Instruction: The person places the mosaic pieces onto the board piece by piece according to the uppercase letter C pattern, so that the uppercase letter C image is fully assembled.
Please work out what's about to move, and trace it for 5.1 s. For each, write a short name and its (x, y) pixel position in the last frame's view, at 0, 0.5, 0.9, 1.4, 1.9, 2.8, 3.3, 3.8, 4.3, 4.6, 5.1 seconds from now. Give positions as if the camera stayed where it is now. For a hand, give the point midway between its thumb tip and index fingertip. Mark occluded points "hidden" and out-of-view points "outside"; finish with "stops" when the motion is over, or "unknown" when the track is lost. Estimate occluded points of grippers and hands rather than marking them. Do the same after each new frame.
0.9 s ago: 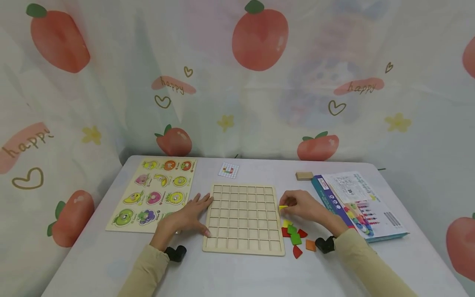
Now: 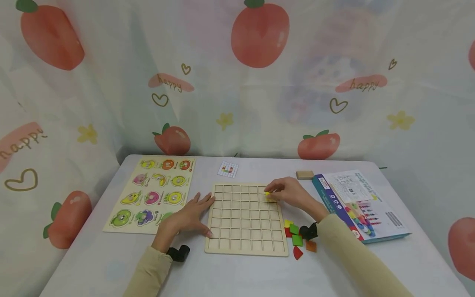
yellow quarter-circle tile: (267, 194) (257, 193) (253, 196) stops
red square tile: (288, 233) (288, 233) (288, 233) (288, 233) (288, 233) (288, 233) (288, 233) (289, 231) (289, 231) (289, 231) (283, 219)
right hand: (274, 194) (264, 190) (260, 193) (262, 193) (273, 197) (297, 219) (299, 227) (297, 230) (296, 231) (296, 231) (290, 215)

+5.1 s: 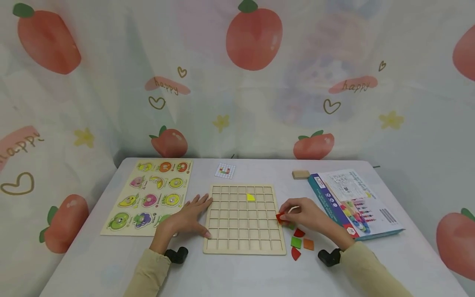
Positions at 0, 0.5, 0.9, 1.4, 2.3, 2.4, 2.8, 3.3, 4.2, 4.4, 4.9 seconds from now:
red square tile: (281, 218) (263, 203) (255, 199) (245, 196) stops
right hand: (288, 214) (273, 200) (264, 197) (256, 194) (253, 194) (255, 194) (262, 196) (276, 204) (289, 219) (289, 218) (287, 210)

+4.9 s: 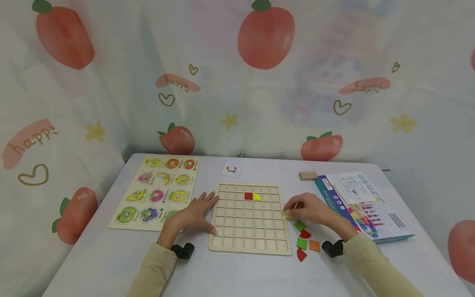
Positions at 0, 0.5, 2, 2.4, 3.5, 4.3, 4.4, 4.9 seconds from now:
yellow quarter-circle tile: (287, 214) (275, 205) (240, 194) stops
right hand: (293, 211) (280, 201) (249, 191) (249, 192) (279, 201) (304, 219) (306, 221) (305, 223)

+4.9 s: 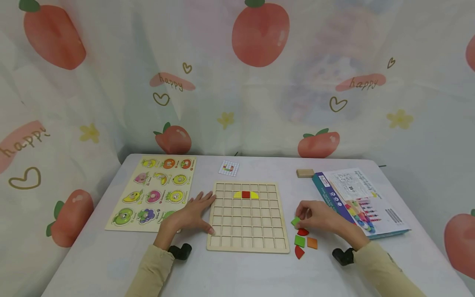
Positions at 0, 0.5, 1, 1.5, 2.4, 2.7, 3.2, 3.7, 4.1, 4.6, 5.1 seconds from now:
green square tile: (295, 221) (289, 216) (274, 206) (258, 202) (238, 200) stops
right hand: (303, 221) (296, 211) (281, 202) (267, 199) (248, 198) (246, 200) (248, 200) (261, 203) (277, 210) (296, 225) (305, 237)

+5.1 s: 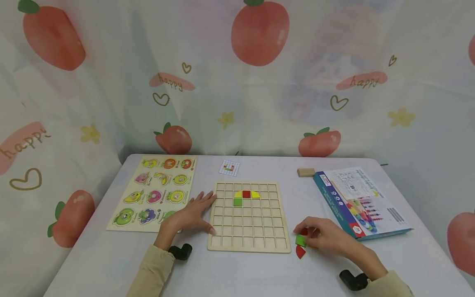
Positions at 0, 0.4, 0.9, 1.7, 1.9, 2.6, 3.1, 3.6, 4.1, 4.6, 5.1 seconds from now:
green square tile: (301, 240) (301, 239) (293, 233) (259, 207) (255, 204) (243, 197) (239, 203) (238, 208) stops
right hand: (306, 237) (305, 240) (298, 227) (269, 204) (265, 203) (254, 196) (251, 202) (248, 208) (248, 209) (256, 205) (280, 208)

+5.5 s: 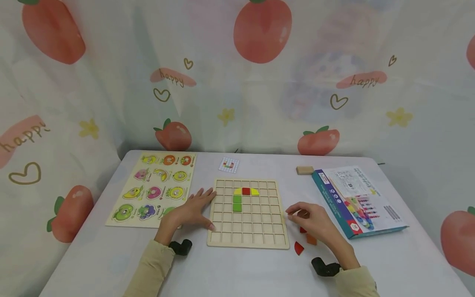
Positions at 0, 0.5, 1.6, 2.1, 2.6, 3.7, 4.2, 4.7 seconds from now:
red quarter-circle tile: (303, 230) (303, 229) (296, 222) (283, 212) (266, 211) (237, 216) stops
right hand: (295, 215) (308, 223) (300, 223) (288, 210) (271, 209) (243, 211) (243, 213) (260, 214)

